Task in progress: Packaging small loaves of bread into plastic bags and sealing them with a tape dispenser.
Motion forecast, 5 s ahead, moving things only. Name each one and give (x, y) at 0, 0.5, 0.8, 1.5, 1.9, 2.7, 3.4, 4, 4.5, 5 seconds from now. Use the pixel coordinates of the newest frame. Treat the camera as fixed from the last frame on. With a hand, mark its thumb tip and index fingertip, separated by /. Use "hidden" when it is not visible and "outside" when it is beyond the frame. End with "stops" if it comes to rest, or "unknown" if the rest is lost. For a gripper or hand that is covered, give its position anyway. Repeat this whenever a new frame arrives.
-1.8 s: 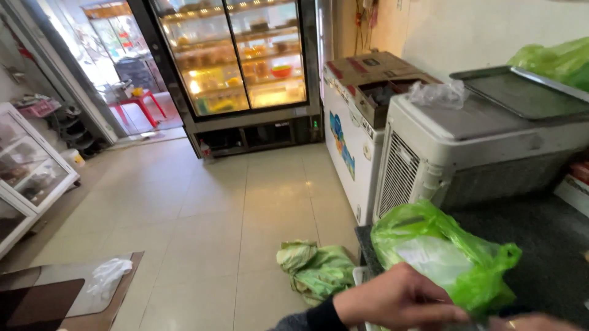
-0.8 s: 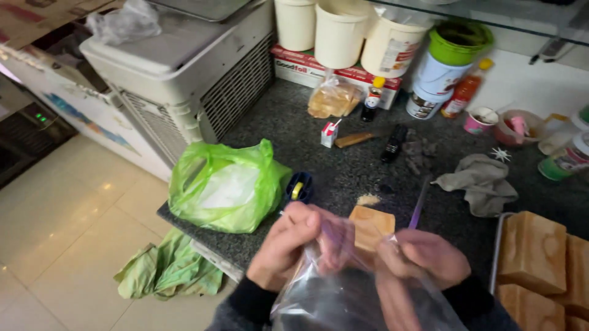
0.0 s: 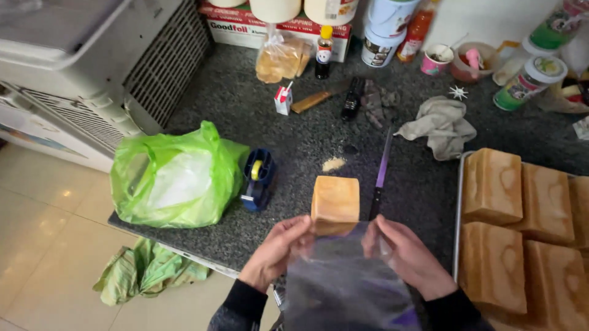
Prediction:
small bread loaf: (335, 206) (335, 206) (335, 206) (335, 206) (335, 206) (336, 209) (337, 208) (285, 299) (325, 298) (316, 207)
clear plastic bag: (342, 280) (339, 224) (336, 209) (339, 208) (336, 211) (335, 211) (337, 209) (284, 298) (318, 284) (315, 198)
left hand: (309, 218)/(309, 230) (312, 184)/(312, 189) (315, 173)/(314, 182) (309, 190)/(314, 197) (304, 206)/(305, 207) (303, 211)/(312, 199) (307, 208)/(318, 196) (286, 299)/(288, 295) (270, 242)/(273, 242) (294, 200)/(293, 200)
right hand: (379, 218)/(372, 236) (360, 184)/(360, 193) (358, 174)/(361, 191) (352, 189)/(347, 199) (359, 201)/(366, 195) (367, 200)/(353, 194) (359, 200)/(351, 194) (311, 272)/(291, 262) (337, 214)/(329, 216) (357, 208)/(361, 201)

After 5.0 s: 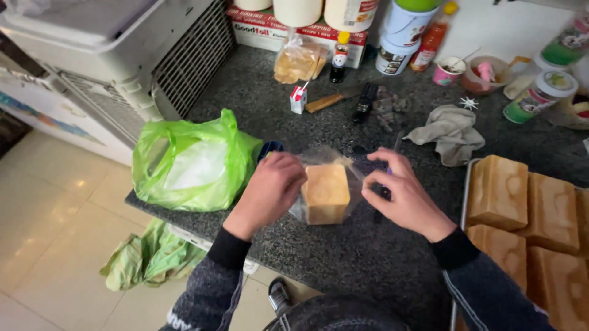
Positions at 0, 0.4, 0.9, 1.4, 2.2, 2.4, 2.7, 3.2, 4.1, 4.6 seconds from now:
small bread loaf: (326, 193) (326, 193) (326, 193) (326, 193) (326, 193) (321, 184) (324, 178) (326, 174) (327, 181) (330, 182)
clear plastic bag: (326, 182) (333, 185) (331, 171) (327, 177) (330, 174) (327, 173) (327, 169) (325, 171) (321, 184) (322, 186)
left hand: (306, 181)/(305, 181) (331, 169)/(306, 156) (308, 162)/(311, 134) (306, 167)/(306, 135) (317, 201)/(289, 188) (312, 190)/(293, 190) (326, 195)/(328, 183) (337, 214)/(335, 198) (324, 152)/(327, 153) (333, 164)/(331, 162)
right hand: (366, 194)/(370, 188) (349, 169)/(366, 152) (363, 162)/(359, 144) (358, 165)/(352, 150) (341, 199)/(363, 169) (335, 189)/(359, 174) (338, 190)/(351, 178) (334, 195)/(332, 184) (324, 205)/(326, 190) (321, 207)/(327, 192)

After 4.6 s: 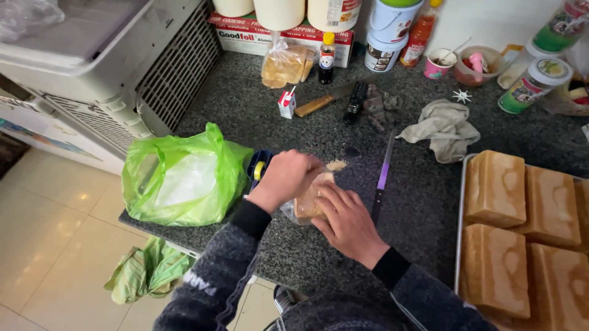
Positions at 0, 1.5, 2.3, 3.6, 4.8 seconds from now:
small bread loaf: (313, 198) (303, 189) (286, 192) (283, 193) (288, 188)
clear plastic bag: (310, 197) (306, 189) (295, 191) stops
strip of clear tape: hidden hidden hidden (251, 206) (289, 197)
left hand: (320, 173)/(318, 171) (294, 214)/(307, 194) (259, 198)/(248, 191) (251, 207)/(252, 216) (292, 194)/(293, 209)
right hand: (311, 219)/(316, 202) (303, 221)/(310, 201) (295, 219)/(288, 188) (296, 217)/(288, 187) (300, 216)/(289, 186)

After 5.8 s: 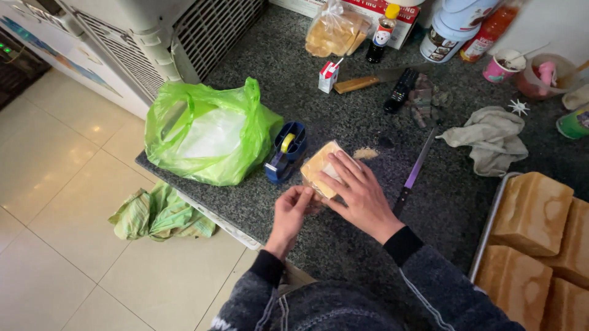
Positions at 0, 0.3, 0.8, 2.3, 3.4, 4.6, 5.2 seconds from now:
small bread loaf: (326, 170) (326, 169) (337, 173) outside outside hidden hidden
clear plastic bag: (326, 170) (326, 169) (337, 173) outside outside hidden hidden
small bread loaf: hidden hidden hidden outside outside (345, 210) (359, 193)
left hand: (311, 188)/(315, 192) (316, 187)/(313, 189) (315, 191)/(308, 175) outside outside (303, 201)/(299, 195) (372, 219)/(366, 199)
right hand: (320, 197)/(315, 174) (321, 203)/(313, 179) (320, 200)/(366, 167) outside outside (378, 209)/(387, 200) (377, 203)/(364, 207)

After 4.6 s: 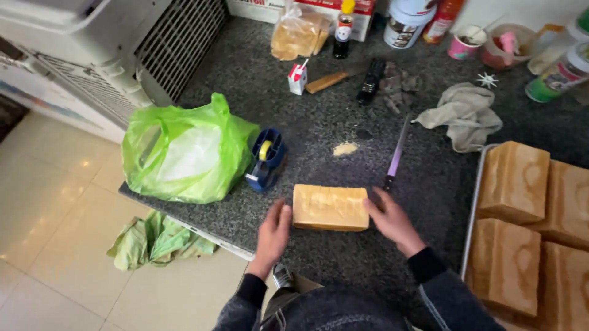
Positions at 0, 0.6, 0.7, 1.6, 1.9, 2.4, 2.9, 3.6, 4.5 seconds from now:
small bread loaf: (330, 208) (339, 189) (344, 188) (335, 187) stops
clear plastic bag: hidden hidden hidden hidden (178, 120) (90, 176) (167, 237) (267, 227) (378, 301)
left hand: (287, 205)/(284, 200) (350, 214)/(344, 194) (342, 215)/(338, 196) (207, 158)/(204, 157) (181, 127)/(180, 135) (26, 207)/(46, 205) (163, 254)/(112, 244) (229, 245)/(225, 240) (294, 246)/(282, 283)
right hand: (364, 201)/(372, 190) (362, 195)/(350, 201) (362, 199)/(352, 195) (349, 189)/(346, 181) (274, 200)/(266, 195) (188, 165)/(212, 152) (183, 223)/(183, 226) (287, 194)/(300, 192) (387, 196)/(408, 224)

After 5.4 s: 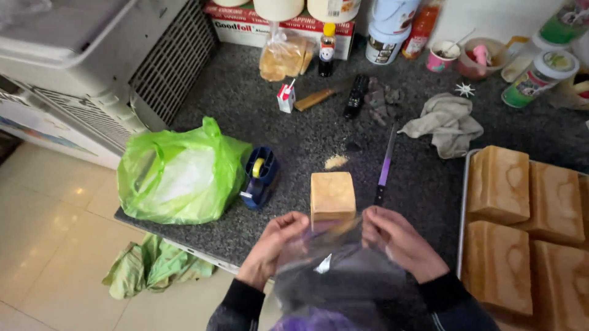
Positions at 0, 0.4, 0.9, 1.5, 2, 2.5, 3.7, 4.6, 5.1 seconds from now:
small bread loaf: (332, 200) (332, 200) (332, 200) (331, 202) (332, 203) (333, 201) (333, 202) (332, 207) (272, 282)
clear plastic bag: (336, 276) (332, 224) (335, 204) (340, 206) (331, 197) (328, 198) (330, 200) (329, 205) (276, 280)
left hand: (309, 219)/(308, 224) (307, 181)/(308, 184) (308, 191)/(312, 202) (300, 202)/(312, 196) (300, 211)/(303, 198) (305, 209)/(306, 192) (306, 210)/(308, 198) (300, 209)/(311, 195) (262, 279)/(265, 272)
right hand: (366, 212)/(368, 225) (356, 177)/(353, 183) (351, 182)/(344, 177) (359, 196)/(349, 187) (356, 191)/(344, 185) (363, 182)/(343, 176) (357, 194)/(342, 191) (351, 201)/(339, 195) (303, 258)/(282, 257)

